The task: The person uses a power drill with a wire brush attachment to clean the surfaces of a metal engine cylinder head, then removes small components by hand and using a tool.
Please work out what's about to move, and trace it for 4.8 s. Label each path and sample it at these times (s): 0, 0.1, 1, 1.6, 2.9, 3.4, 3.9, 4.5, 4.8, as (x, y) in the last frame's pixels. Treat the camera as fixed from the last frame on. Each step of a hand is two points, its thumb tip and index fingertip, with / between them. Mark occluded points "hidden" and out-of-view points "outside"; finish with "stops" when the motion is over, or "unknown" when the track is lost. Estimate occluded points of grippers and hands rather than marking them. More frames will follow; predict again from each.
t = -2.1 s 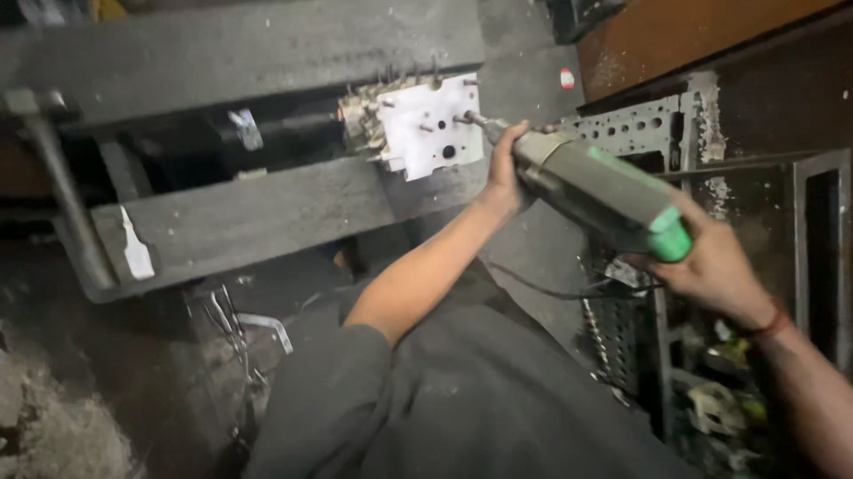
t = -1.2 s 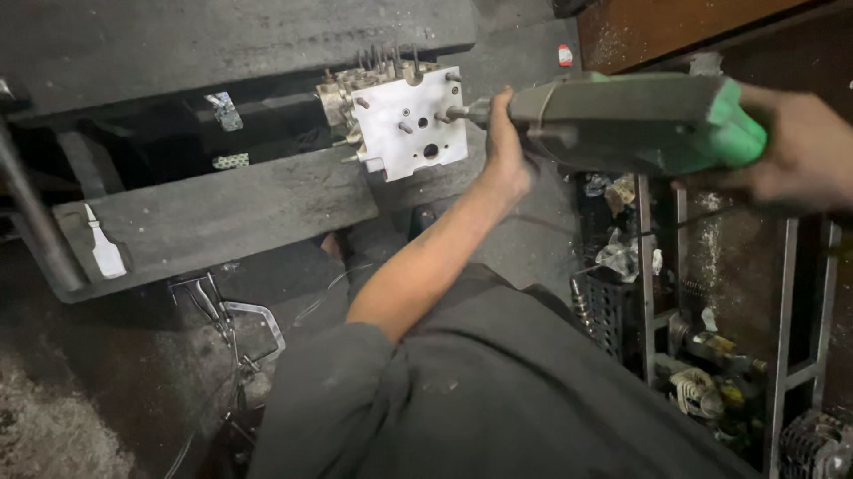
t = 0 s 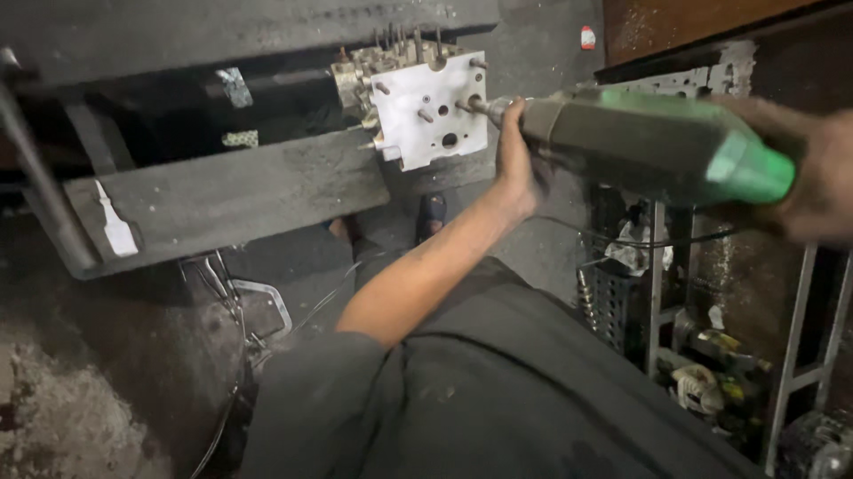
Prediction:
green and grey power drill: (646, 146) (651, 126) (639, 125) (549, 224) (414, 73) (536, 116) (472, 183) (154, 281) outside
metal drill bit: (478, 104) (473, 111) (476, 112) (450, 98) hidden hidden outside outside outside
left hand: (518, 101)/(553, 104) (516, 95)/(554, 96) (500, 112)/(534, 106) (505, 129)/(525, 148) outside (625, 29)/outside (487, 2)/(499, 6) outside outside
right hand: (697, 215)/(691, 125) (703, 198)/(701, 108) (717, 212)/(703, 113) (591, 294)/(592, 197) (457, 112)/(454, 67) (477, 172)/(568, 139) (463, 245)/(528, 195) (312, 237)/(241, 227) (236, 304)/(131, 319)

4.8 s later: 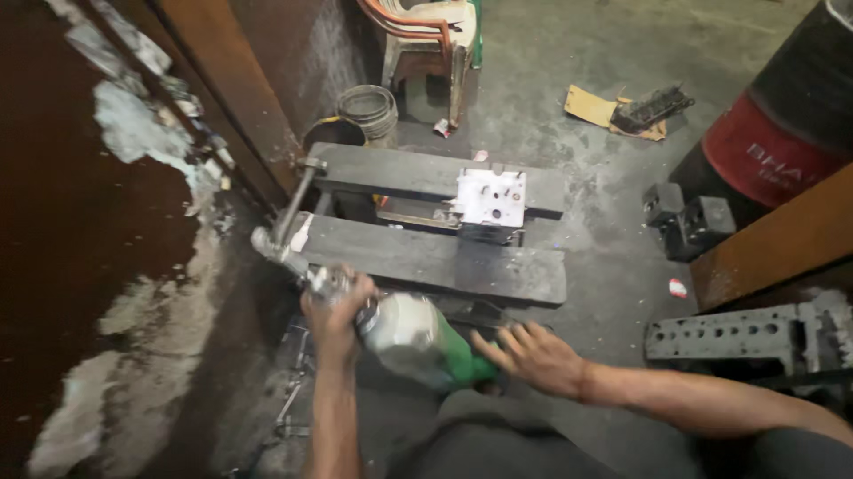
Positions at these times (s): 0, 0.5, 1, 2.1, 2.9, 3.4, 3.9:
green and grey power drill: (420, 341) (340, 280) (354, 399) hidden (500, 379) (419, 307) (411, 281)
metal drill bit: (273, 250) (210, 230) (273, 281) hidden hidden hidden hidden
left hand: (365, 290)/(352, 277) (272, 283)/(281, 275) (215, 343)/(286, 314) outside outside outside outside
right hand: (513, 355)/(475, 332) (440, 332)/(420, 308) (436, 422)/(418, 388) (430, 384)/(431, 379) (504, 391)/(511, 393) (447, 344)/(446, 319) (440, 300)/(437, 291)

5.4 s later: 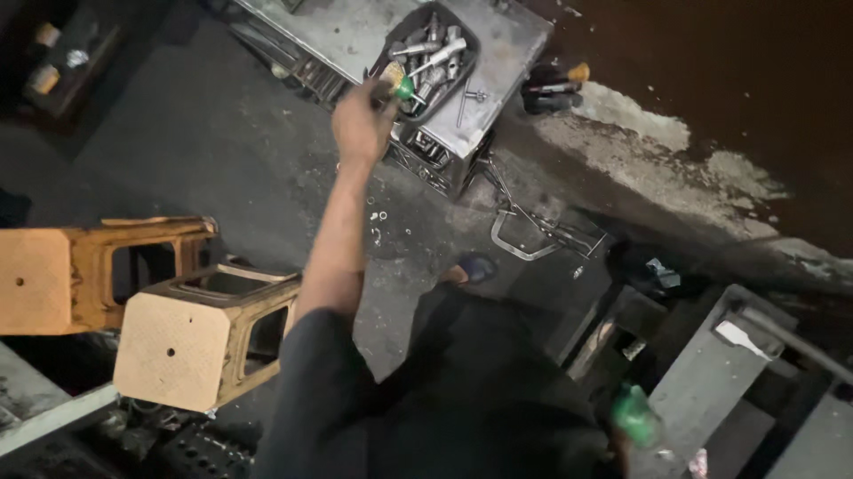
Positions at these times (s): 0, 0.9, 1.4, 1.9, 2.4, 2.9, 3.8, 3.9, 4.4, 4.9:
green and grey power drill: (634, 418) (786, 388) outside (706, 463) (664, 390) (575, 358) outside (556, 478) (561, 459) (559, 457)
green wire cup brush: (399, 82) outside outside outside (816, 248) (755, 276) outside outside outside outside
left hand: (397, 102)/(388, 85) (567, 13)/outside outside outside (763, 360)/(794, 346) (686, 337)/(700, 331) outside (616, 477)/(599, 472) (585, 476)/(575, 469) (576, 474)/(564, 465)
right hand: (639, 386)/(636, 384) (715, 450)/(762, 440) outside outside outside/(646, 474) (530, 438)/(561, 416) outside outside (534, 450)/outside (548, 452)/outside

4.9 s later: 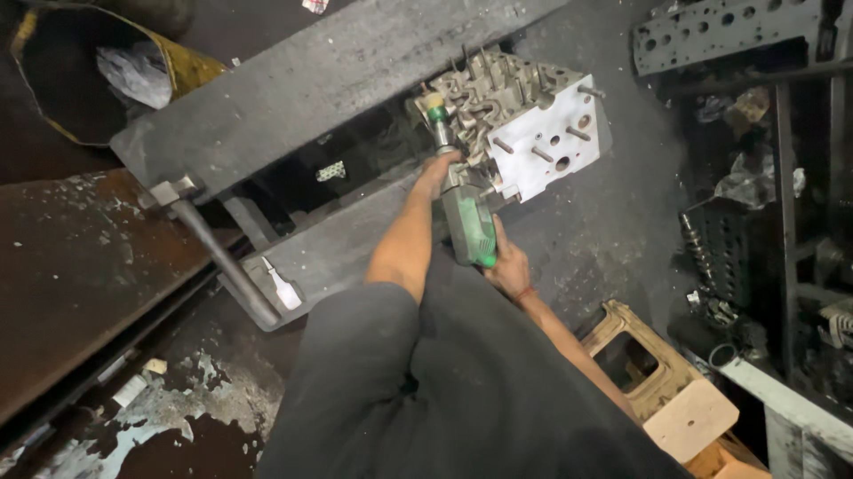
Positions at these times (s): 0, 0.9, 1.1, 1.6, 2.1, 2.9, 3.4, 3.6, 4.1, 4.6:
green and grey power drill: (469, 217) (462, 222) (464, 216) (454, 214) (446, 207) (462, 224) (472, 226) (475, 232) (498, 274) (499, 281)
green wire cup brush: (435, 105) (409, 127) (422, 106) (419, 100) (421, 98) (445, 112) (457, 113) (433, 134) (471, 145) (476, 150)
left hand: (460, 156)/(464, 160) (444, 169)/(448, 174) (453, 156)/(461, 164) (444, 155)/(451, 160) (441, 151)/(445, 155) (462, 166)/(467, 168) (474, 167)/(475, 172) (455, 174)/(462, 183) (493, 208)/(495, 209) (497, 211)/(500, 213)
right hand: (481, 261)/(497, 215) (486, 251)/(490, 216) (484, 252)/(493, 214) (469, 250)/(482, 208) (469, 245)/(476, 203) (479, 268)/(493, 218) (490, 284)/(502, 226) (503, 279)/(507, 236) (515, 323)/(535, 281) (513, 324)/(537, 283)

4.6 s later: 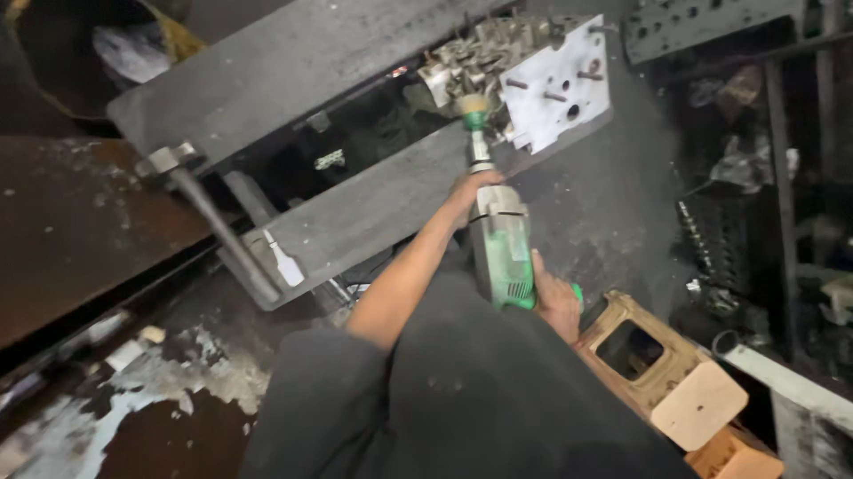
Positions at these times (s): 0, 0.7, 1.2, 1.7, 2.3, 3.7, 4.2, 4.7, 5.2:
green and grey power drill: (503, 247) (509, 245) (499, 236) (492, 240) (478, 256) (476, 236) (484, 211) (487, 207) (466, 212)
green wire cup brush: (473, 110) (475, 108) (470, 94) (477, 97) (434, 132) (425, 111) (458, 82) (482, 84) (422, 90)
left hand: (497, 176)/(501, 179) (503, 175)/(502, 178) (492, 168)/(492, 172) (489, 172)/(490, 173) (458, 188)/(461, 186) (455, 169)/(453, 170) (476, 144)/(477, 149) (482, 130)/(472, 143) (437, 142)/(441, 145)
right hand: (519, 289)/(542, 244) (512, 296)/(541, 242) (508, 286)/(535, 241) (496, 290)/(531, 246) (504, 292)/(524, 250) (506, 275)/(517, 235) (506, 268)/(524, 217) (500, 262)/(528, 217) (507, 255)/(515, 207)

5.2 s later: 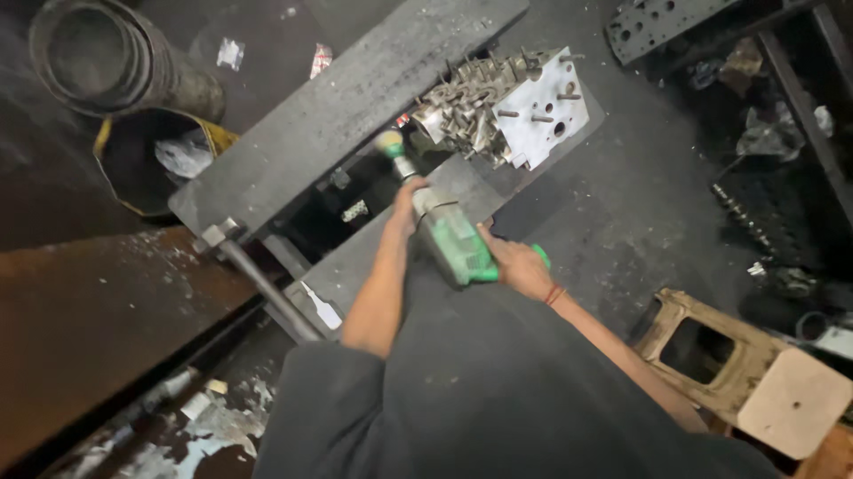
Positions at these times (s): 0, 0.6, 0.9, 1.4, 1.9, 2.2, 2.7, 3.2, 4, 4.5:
green and grey power drill: (452, 237) (402, 265) (420, 325) (540, 382) (571, 374) (588, 382) (593, 392) (554, 346) (489, 302) (512, 323)
green wire cup brush: (391, 142) (261, 196) (257, 301) (355, 347) (390, 338) (414, 332) (428, 329) (375, 363) (266, 338) (314, 383)
left hand: (424, 182)/(430, 185) (349, 234)/(333, 216) (347, 298)/(327, 292) (408, 460)/(453, 377) (473, 443)/(497, 370) (541, 477)/(520, 378) outside/(539, 375) (533, 382)/(502, 375) (497, 397)/(470, 383) (427, 366)/(404, 342)
right hand: (485, 267)/(479, 221) (487, 255)/(451, 246) (489, 288)/(459, 290) (599, 325)/(565, 320) (619, 310)/(587, 313) (618, 320)/(599, 315) (616, 332)/(599, 320) (610, 266)/(578, 278) (549, 235)/(531, 227) (583, 252)/(551, 261)

